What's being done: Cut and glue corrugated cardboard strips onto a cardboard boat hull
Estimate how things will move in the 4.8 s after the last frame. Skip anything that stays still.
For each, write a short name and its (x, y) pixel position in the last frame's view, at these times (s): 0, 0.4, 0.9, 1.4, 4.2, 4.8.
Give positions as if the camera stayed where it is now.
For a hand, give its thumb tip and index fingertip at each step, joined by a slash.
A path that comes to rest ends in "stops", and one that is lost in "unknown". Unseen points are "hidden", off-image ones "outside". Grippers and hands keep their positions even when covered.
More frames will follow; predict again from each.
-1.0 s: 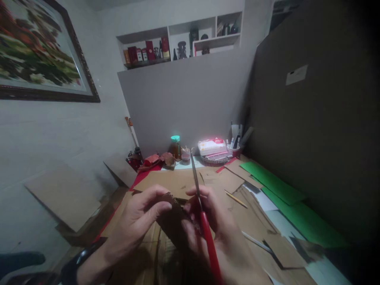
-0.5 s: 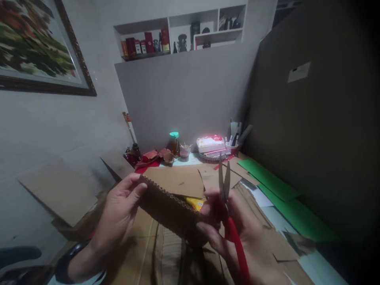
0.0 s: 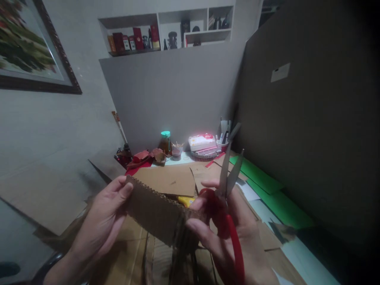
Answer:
red-handled scissors: (224, 207) (221, 199) (220, 186) (221, 181) (234, 184) (234, 184)
short corrugated cardboard rectangle: (160, 214) (165, 220) (164, 196) (143, 196) (147, 203) (165, 199)
flat cardboard offcut with black print: hidden hidden hidden hidden (134, 239) (131, 206)
left hand: (138, 186)/(135, 183) (141, 196)/(142, 195) (134, 193)/(137, 181) (148, 198)/(147, 188) (140, 198)/(142, 188) (135, 195)/(140, 183)
right hand: (190, 219)/(205, 185) (192, 203)/(202, 176) (196, 187)/(206, 176) (215, 186)/(218, 182) (187, 247)/(177, 208) (174, 192)/(171, 187)

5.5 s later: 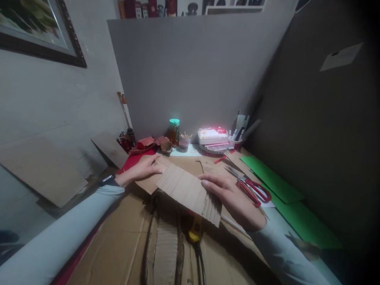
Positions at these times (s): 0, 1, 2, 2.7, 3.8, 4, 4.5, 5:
short corrugated cardboard rectangle: (189, 192) (169, 222) (161, 227) (163, 224) (164, 224) (162, 224) stops
cardboard boat hull: (166, 245) (166, 245) (162, 280) (164, 271) (151, 243) (155, 242) (157, 240) (156, 237)
left hand: (163, 164)/(165, 158) (122, 223)/(138, 206) (146, 251)/(139, 269) (149, 248)/(136, 268) (144, 225)/(163, 211) (147, 220)/(167, 211) (147, 217)/(164, 213) (147, 213)/(155, 217)
right hand: (201, 181)/(194, 180) (181, 214)/(176, 202) (173, 264)/(169, 202) (175, 258)/(171, 202) (187, 217)/(175, 204) (183, 218)/(168, 213) (177, 233)/(169, 204) (176, 237)/(165, 214)

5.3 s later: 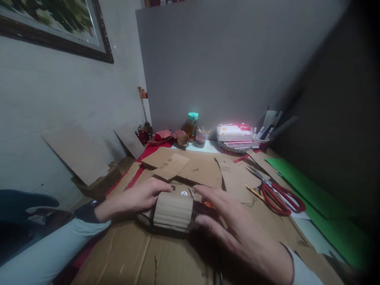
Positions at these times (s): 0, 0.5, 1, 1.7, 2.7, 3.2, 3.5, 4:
short corrugated cardboard rectangle: (173, 211) (160, 221) (177, 213) (177, 213) (176, 214) (175, 217) (174, 219) (172, 220)
cardboard boat hull: (169, 225) (177, 234) (171, 227) (172, 228) (188, 226) (186, 228) stops
left hand: (166, 199)/(170, 206) (166, 204)/(168, 208) (174, 202)/(180, 206) (167, 198)/(176, 193) (171, 226)/(191, 198) (175, 233)/(199, 205) (178, 237)/(204, 207) (177, 237)/(194, 221)
right hand: (200, 217)/(194, 191) (212, 202)/(202, 201) (193, 234)/(186, 197) (190, 229)/(183, 201) (225, 213)/(229, 223) (217, 224)/(215, 229) (214, 226)/(213, 229) (215, 226)/(213, 228)

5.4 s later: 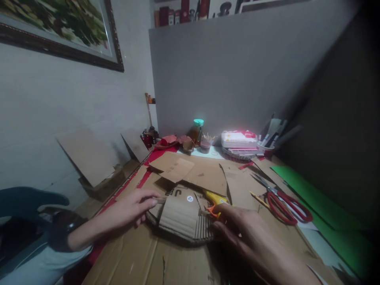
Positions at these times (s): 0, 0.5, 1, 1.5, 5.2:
short corrugated cardboard rectangle: (179, 217) (185, 228) (181, 223) (176, 217) hidden
cardboard boat hull: (181, 228) (176, 239) (176, 232) (184, 216) hidden
left hand: (160, 200)/(161, 201) (174, 231)/(178, 230) (173, 230)/(180, 218) (160, 182)/(164, 175) unknown
right hand: (215, 220)/(217, 229) (217, 198)/(212, 200) (241, 186)/(232, 185) (246, 194)/(240, 198) (243, 202)/(243, 195)

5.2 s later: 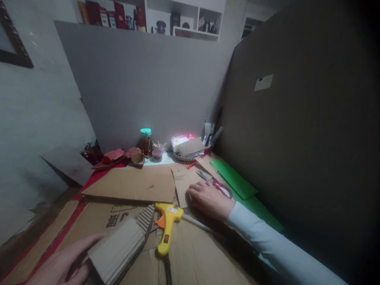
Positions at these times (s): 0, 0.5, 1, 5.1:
long corrugated cardboard strip: (185, 184) (186, 180) (186, 162) (35, 217)
right hand: (190, 204)/(190, 197) (193, 202)/(195, 199) (214, 157)/(215, 164) (186, 188)/(183, 186)

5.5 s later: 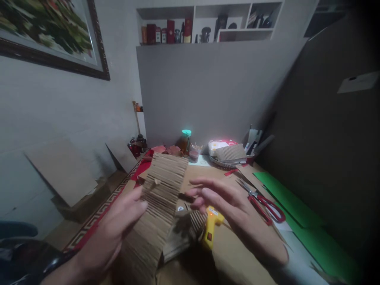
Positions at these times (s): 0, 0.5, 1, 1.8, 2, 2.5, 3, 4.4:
long corrugated cardboard strip: (154, 210) (178, 266) outside outside (162, 265) (196, 143) (197, 148) (203, 168)
left hand: (143, 184)/(152, 182) (161, 244)/(183, 237) (160, 258)/outside (168, 236)/(170, 253) (179, 183)/(181, 187) (197, 136)/(193, 137) (189, 136)/(188, 147) (198, 134)/(192, 142)
right hand: (202, 188)/(193, 186) (201, 223)/(212, 244) outside (207, 281)/outside (212, 214)/(225, 255) (220, 133)/(220, 153) (216, 141)/(219, 156) (188, 196)/(188, 135)

